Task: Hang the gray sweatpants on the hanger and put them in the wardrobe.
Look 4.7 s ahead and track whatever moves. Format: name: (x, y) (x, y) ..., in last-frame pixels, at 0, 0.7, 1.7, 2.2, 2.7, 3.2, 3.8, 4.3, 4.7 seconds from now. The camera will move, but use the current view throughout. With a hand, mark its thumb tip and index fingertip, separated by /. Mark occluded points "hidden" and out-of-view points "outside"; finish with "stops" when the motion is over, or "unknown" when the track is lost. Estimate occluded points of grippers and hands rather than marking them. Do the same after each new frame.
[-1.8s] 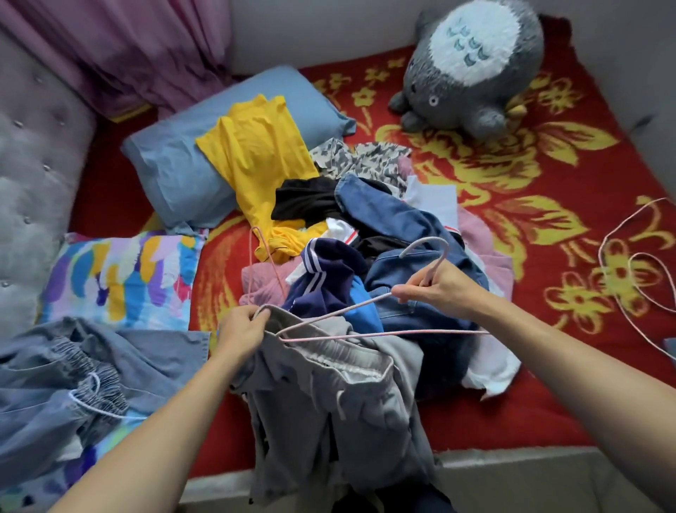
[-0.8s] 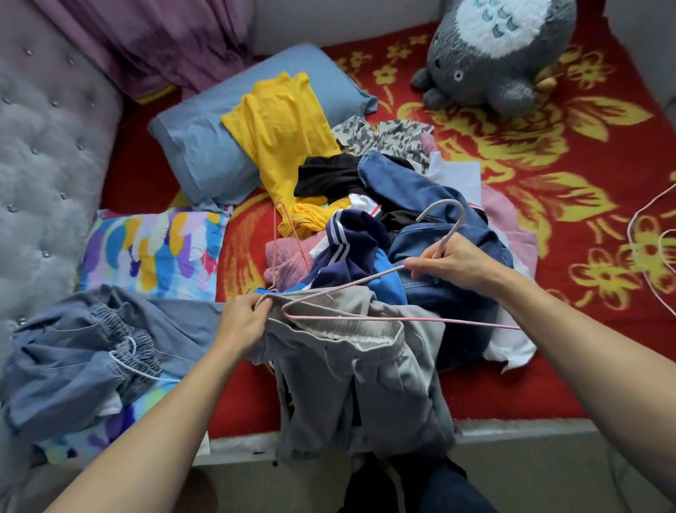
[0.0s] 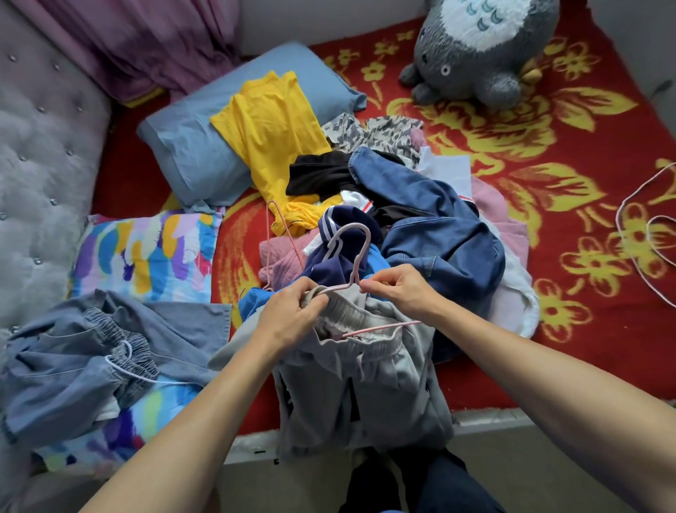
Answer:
gray sweatpants: (357, 376) (353, 383) (334, 379) (270, 417) hidden hidden hidden hidden hidden
pink wire hanger: (351, 296) (327, 297) (290, 268) outside hidden hidden hidden hidden hidden
left hand: (327, 295)/(321, 299) (303, 299)/(263, 327) (171, 326)/(185, 322) outside unknown
right hand: (358, 281)/(359, 294) (369, 348)/(382, 347) (373, 252)/(406, 263) (304, 134)/(385, 180) unknown

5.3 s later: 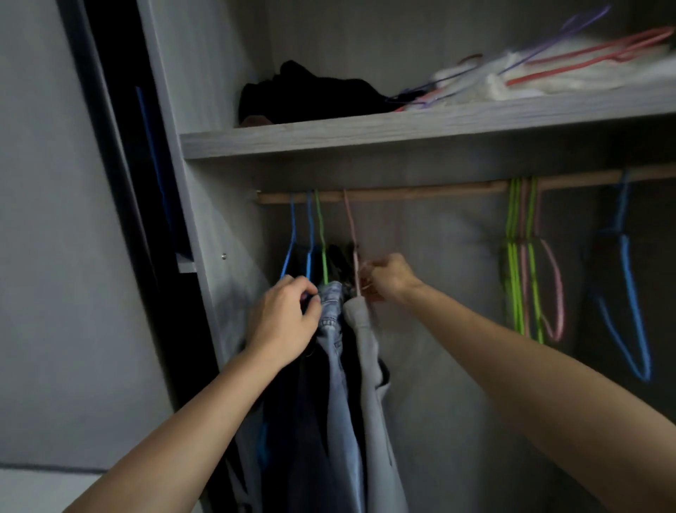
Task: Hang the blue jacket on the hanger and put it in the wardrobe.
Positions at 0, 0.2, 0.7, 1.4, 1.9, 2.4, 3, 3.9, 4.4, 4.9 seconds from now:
gray sweatpants: (373, 407) (358, 441) hidden hidden hidden hidden hidden hidden hidden hidden
left hand: (320, 298)/(318, 297) (369, 293)/(369, 294) outside unknown
right hand: (368, 274)/(362, 278) (418, 290)/(420, 298) outside unknown

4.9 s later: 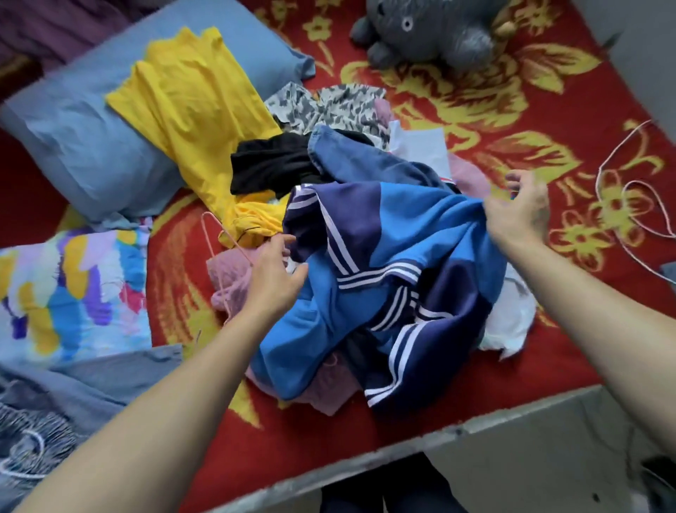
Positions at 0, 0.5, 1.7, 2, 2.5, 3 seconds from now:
blue jacket with navy sleeves: (380, 280) (392, 290) hidden hidden (429, 424) (383, 352)
pink wire hanger: (224, 259) (224, 259) (224, 259) (224, 259) (224, 259) (249, 279)
left hand: (307, 265)/(297, 239) (333, 280)/(341, 274) unknown
right hand: (492, 199)/(504, 184) (420, 316)/(423, 317) unknown

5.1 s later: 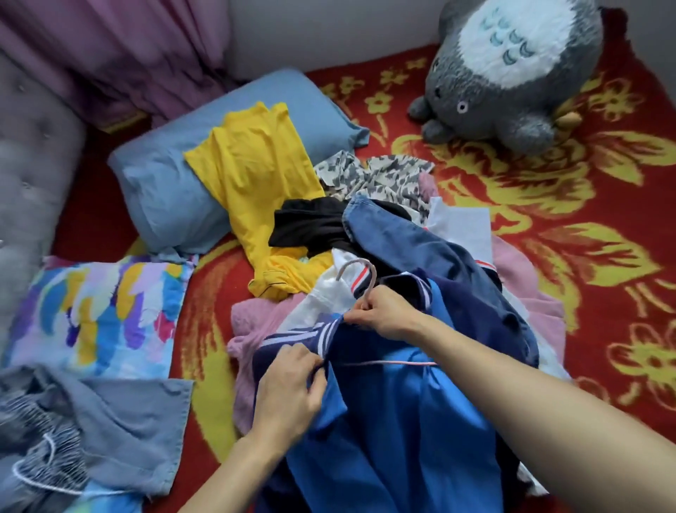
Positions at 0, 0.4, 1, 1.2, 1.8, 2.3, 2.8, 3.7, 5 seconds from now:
blue jacket with navy sleeves: (391, 413) (379, 434) (369, 442) (370, 431) (332, 441) outside hidden hidden hidden
pink wire hanger: (370, 336) (373, 355) (348, 383) (348, 361) (352, 268) hidden hidden hidden hidden
left hand: (322, 371)/(323, 371) (303, 367)/(298, 366) (279, 396)/(255, 413) (276, 370)/(262, 377) (183, 317)/(143, 342) unknown
right hand: (342, 320)/(369, 332) (368, 317)/(354, 303) (524, 312)/(509, 304) (568, 301)/(540, 298) outside unknown

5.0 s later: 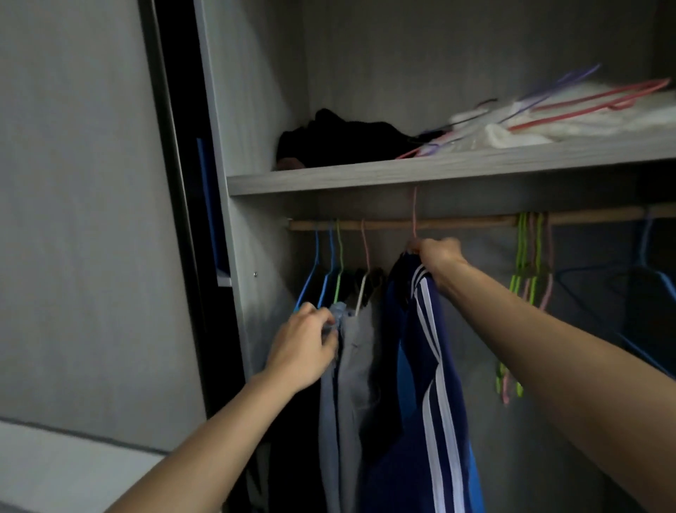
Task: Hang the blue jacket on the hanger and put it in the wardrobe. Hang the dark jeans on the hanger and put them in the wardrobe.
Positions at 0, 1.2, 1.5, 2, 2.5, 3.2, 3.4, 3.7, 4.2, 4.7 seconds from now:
blue jacket with navy sleeves: (420, 397) (389, 415) (389, 415) (389, 415) hidden hidden hidden hidden hidden hidden
pink wire hanger: (414, 243) (387, 275) (387, 275) (387, 275) hidden hidden hidden hidden hidden hidden
green wire hanger: (514, 291) (529, 305) (515, 302) outside hidden hidden hidden hidden hidden hidden
left hand: (337, 330)/(335, 326) (434, 306)/(428, 307) (434, 310)/(427, 311) outside/(664, 476) unknown
right hand: (406, 250)/(413, 254) (538, 273)/(541, 271) (511, 264)/(519, 263) outside unknown

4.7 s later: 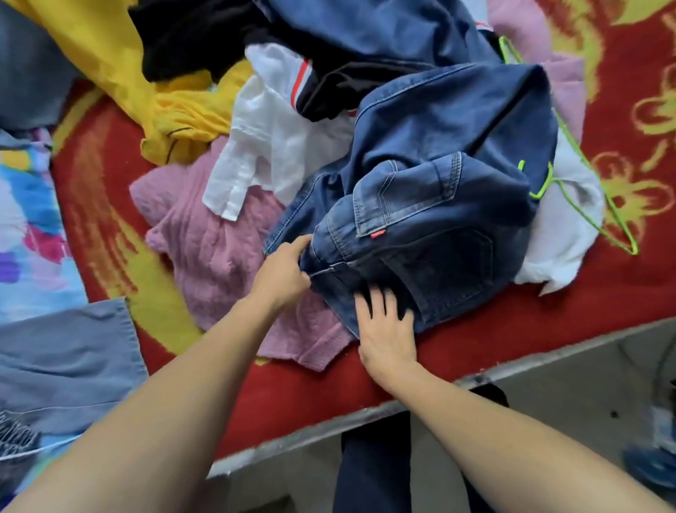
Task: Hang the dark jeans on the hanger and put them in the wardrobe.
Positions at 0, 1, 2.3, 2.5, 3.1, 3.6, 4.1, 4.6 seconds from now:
green wire hanger: (576, 169) (576, 169) (576, 169) (576, 169) (576, 169) (507, 201) (579, 85) (528, 101)
dark blue jeans: (423, 206) outside hidden outside (447, 324) (450, 305) (462, 274) (471, 274)
left hand: (302, 272)/(320, 236) (408, 399)/(424, 317) unknown

